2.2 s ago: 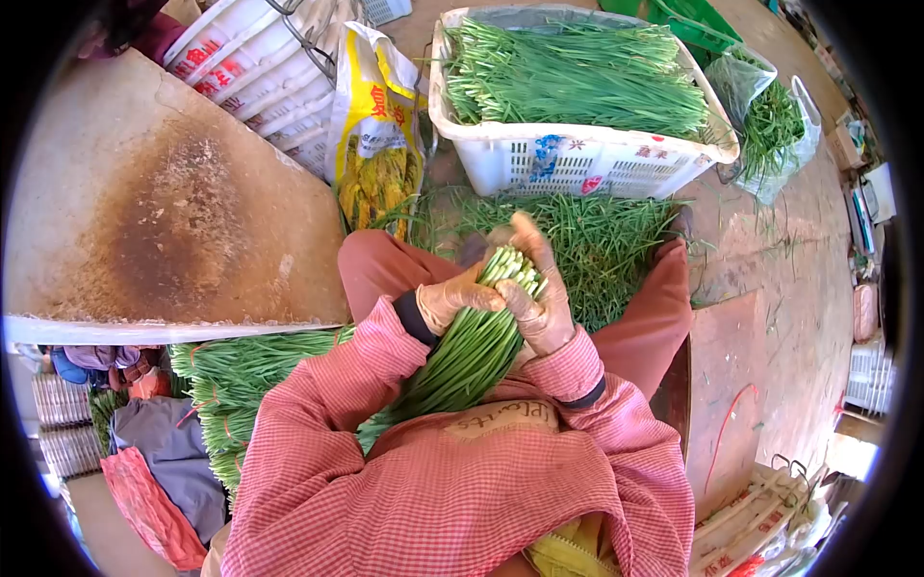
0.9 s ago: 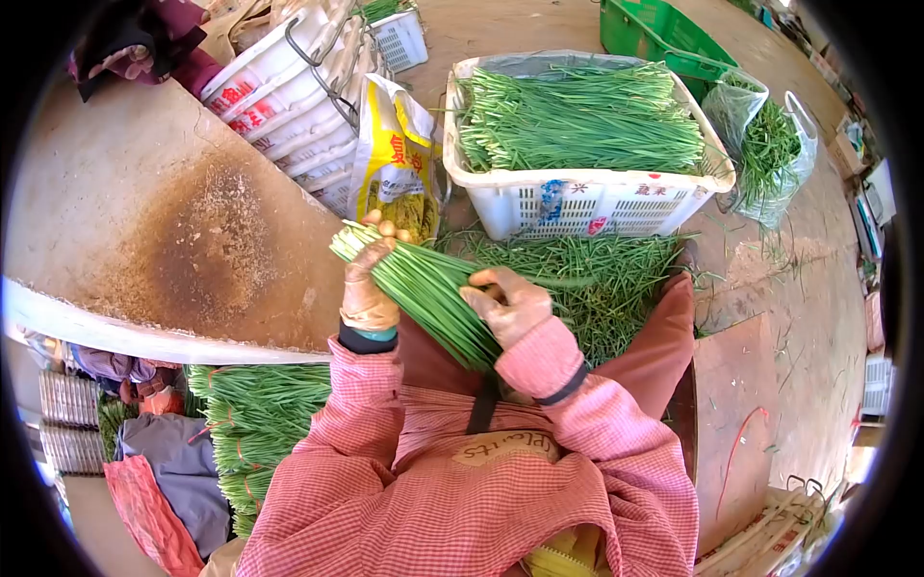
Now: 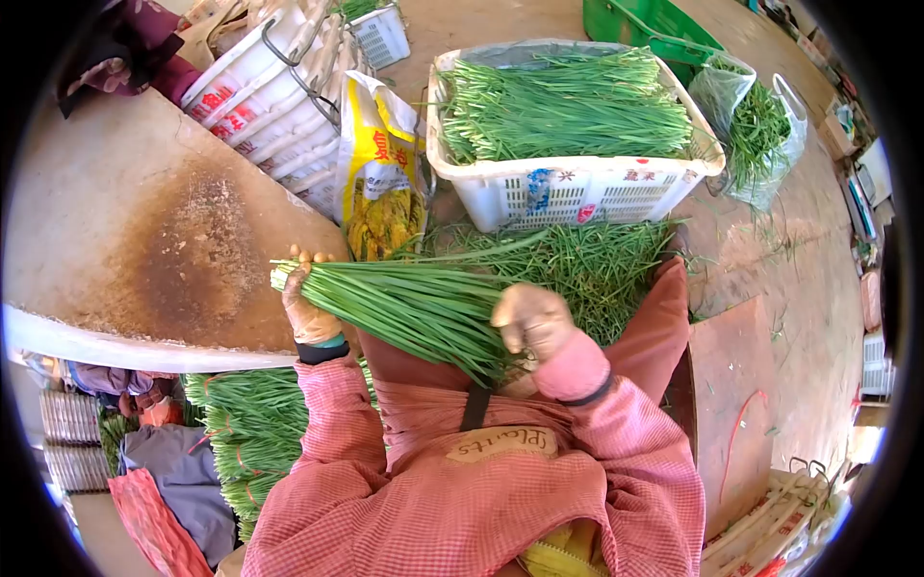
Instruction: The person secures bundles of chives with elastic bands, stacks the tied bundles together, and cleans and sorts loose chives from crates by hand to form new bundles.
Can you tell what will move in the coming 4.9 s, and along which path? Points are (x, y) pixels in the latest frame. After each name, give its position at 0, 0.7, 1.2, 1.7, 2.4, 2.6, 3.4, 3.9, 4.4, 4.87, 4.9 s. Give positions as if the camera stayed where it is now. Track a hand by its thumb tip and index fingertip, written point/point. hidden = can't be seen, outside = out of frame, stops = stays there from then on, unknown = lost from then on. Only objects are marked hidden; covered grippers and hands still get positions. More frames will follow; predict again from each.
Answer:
bunch of green chives: (397, 303) (460, 309) (452, 293) (454, 284) (436, 255) (405, 227) (346, 249) (396, 272) (500, 305) (518, 287) (518, 283)
left hand: (302, 265)/(295, 248) (510, 399)/(508, 397) (509, 393)/(505, 391) (512, 396)/(509, 394) (368, 182)/(372, 131) (308, 149)/(302, 116) (311, 277)/(308, 221) (380, 289)/(377, 237) (515, 336)/(534, 298) (546, 307)/(556, 287) (543, 304)/(556, 291)
right hand: (510, 304)/(506, 319) (568, 327)/(558, 341) (514, 257)/(497, 225) (531, 220)/(526, 228) (497, 295)/(458, 295) (557, 359)/(551, 355) (363, 278)/(354, 214) (411, 303)/(384, 234) (503, 231)/(505, 171) (568, 276)/(607, 222) (543, 307)/(596, 244)

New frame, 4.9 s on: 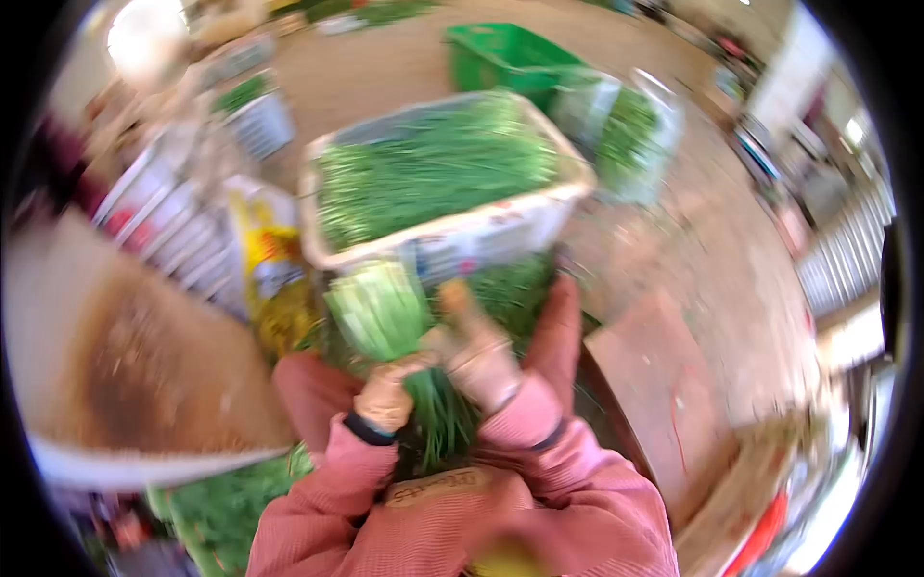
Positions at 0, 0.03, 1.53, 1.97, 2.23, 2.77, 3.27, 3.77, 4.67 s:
bunch of green chives: (409, 353) (408, 350) (675, 367) stops
bunch of green chives: hidden hidden hidden (475, 160) (472, 145) (442, 150) (513, 52) (380, 265) (360, 303)
left hand: (424, 369)/(431, 349) (424, 367)/(434, 352) (515, 192)/(521, 143) (478, 165)/(466, 143) (474, 158)/(476, 133) (443, 164)/(452, 161) (296, 230)/(284, 209) (375, 305)/(328, 233) (381, 391)/(385, 352)
right hand: (427, 342)/(456, 284) (414, 373)/(449, 306) (497, 322)/(520, 294) (516, 253)/(533, 231) (480, 157)/(525, 136) (428, 145)/(457, 119) outside (331, 244)/(329, 207) (351, 300)/(370, 280)

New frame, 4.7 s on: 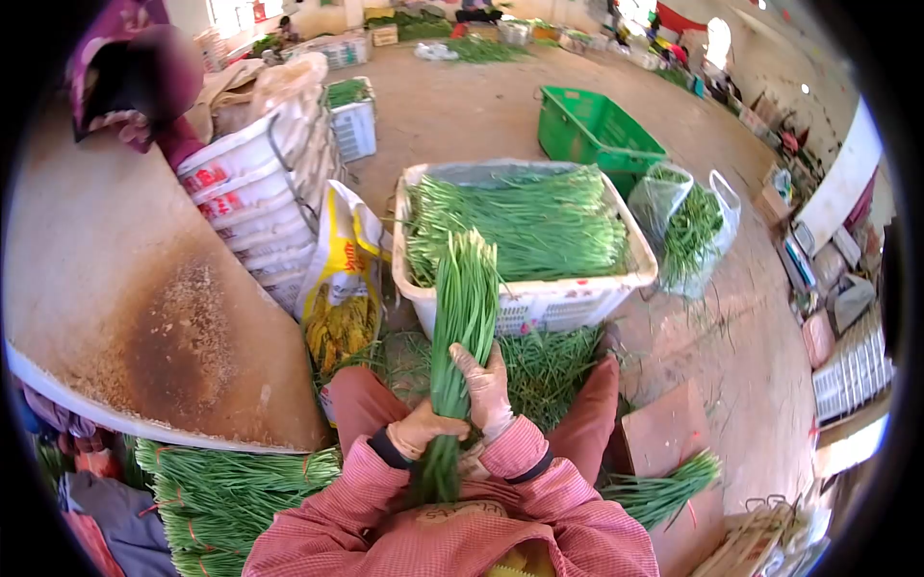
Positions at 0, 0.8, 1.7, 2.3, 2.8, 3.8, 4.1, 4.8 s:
bunch of green chives: (459, 346) (440, 409) (394, 458) (374, 470) (389, 460) stops
left hand: (460, 429)/(466, 395) (409, 492)/(419, 469) (315, 486)/(346, 455) (305, 480)/(335, 451) (343, 507)/(345, 478) (353, 523)/(349, 487) stops
right hand: (458, 344)/(471, 327) (522, 397)/(504, 386) (495, 413)/(484, 411) (447, 445)/(454, 450) (485, 425)/(484, 439) (480, 431)/(474, 412) (489, 390)/(493, 389) (445, 432)/(446, 445)

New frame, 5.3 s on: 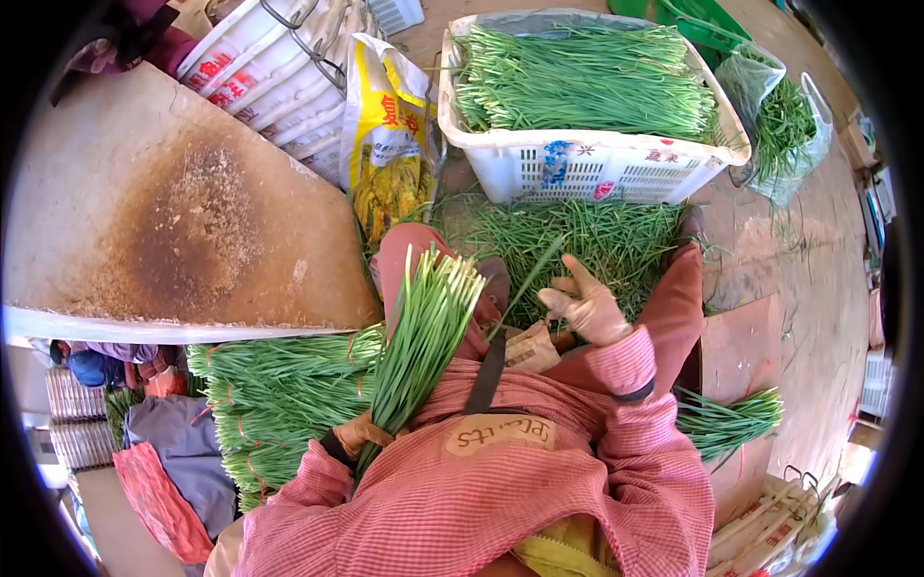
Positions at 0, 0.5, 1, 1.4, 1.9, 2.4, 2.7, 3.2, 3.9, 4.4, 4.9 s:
bunch of green chives: (419, 346) (417, 350) (422, 350) (427, 352) (427, 365) (456, 306) (486, 328) (503, 335) (480, 334) (495, 338) (499, 340)
left hand: (389, 447)/(408, 419) (403, 443)/(422, 416) (410, 441)/(429, 414) (395, 442)/(415, 416) (377, 445)/(401, 422) (413, 410)/(450, 388) (436, 416)/(460, 369) (475, 403)/(514, 376) (469, 394)/(491, 361) (487, 407)/(506, 362) (490, 409)/(503, 360)
right hand: (540, 300)/(571, 253) (502, 221)/(508, 221) (467, 318)/(472, 296) (562, 238)/(573, 220) (487, 297)/(488, 291) (553, 267)/(515, 278) (550, 255)/(505, 256) (581, 231)/(542, 224) (540, 317)/(543, 313) (603, 293)/(639, 250) (646, 249)/(665, 230)

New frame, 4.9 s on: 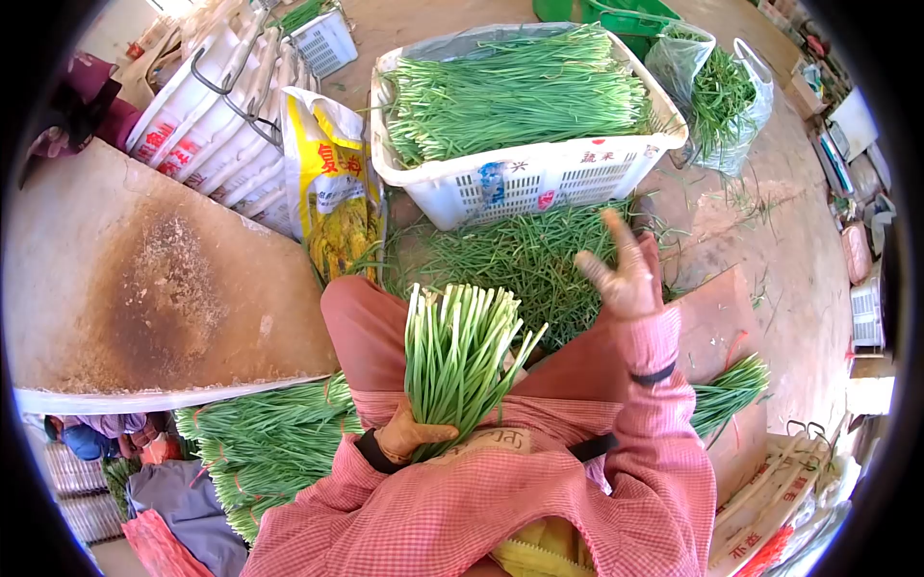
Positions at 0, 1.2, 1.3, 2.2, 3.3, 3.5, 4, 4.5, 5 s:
bunch of green chives: (455, 368) (458, 368) (471, 374) (459, 378) (420, 399) (421, 401) (400, 363) stops
left hand: (457, 433)/(462, 385) (444, 432)/(466, 392) (452, 439)/(476, 395) (453, 443)/(473, 395) (458, 353)/(476, 290) (461, 358)/(488, 346) (396, 274)/(408, 243) (417, 280)/(431, 258) (409, 271)/(418, 267)
right hand: (583, 256)/(600, 233) (556, 325)/(533, 299) (538, 317)/(487, 310) (565, 266)/(590, 220) (436, 325)/(438, 277) (431, 315)/(434, 259) (447, 314)/(451, 270) (454, 302)/(465, 292) (431, 331)/(430, 344)

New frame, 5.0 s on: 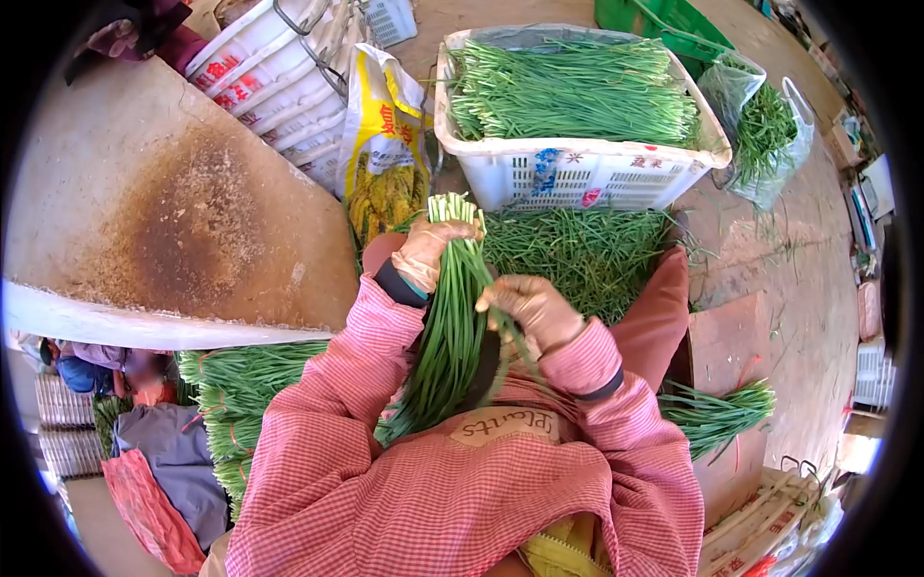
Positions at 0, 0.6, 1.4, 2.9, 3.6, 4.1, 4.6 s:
bunch of green chives: (450, 325) (471, 329) (473, 323) (419, 267) (418, 265) (422, 258) (411, 235)
left hand: (470, 230)/(477, 229) (496, 250)/(521, 228) (504, 254)/(520, 227) (347, 163)/(352, 159) (344, 174)/(352, 171) (320, 165)/(329, 167) (312, 154)/(324, 153)
right hand: (489, 287)/(485, 302) (554, 207)/(543, 217) (516, 253)/(522, 258) (494, 292)/(498, 272) (456, 326)/(492, 326) (534, 323)/(515, 325) (460, 305)/(460, 304)

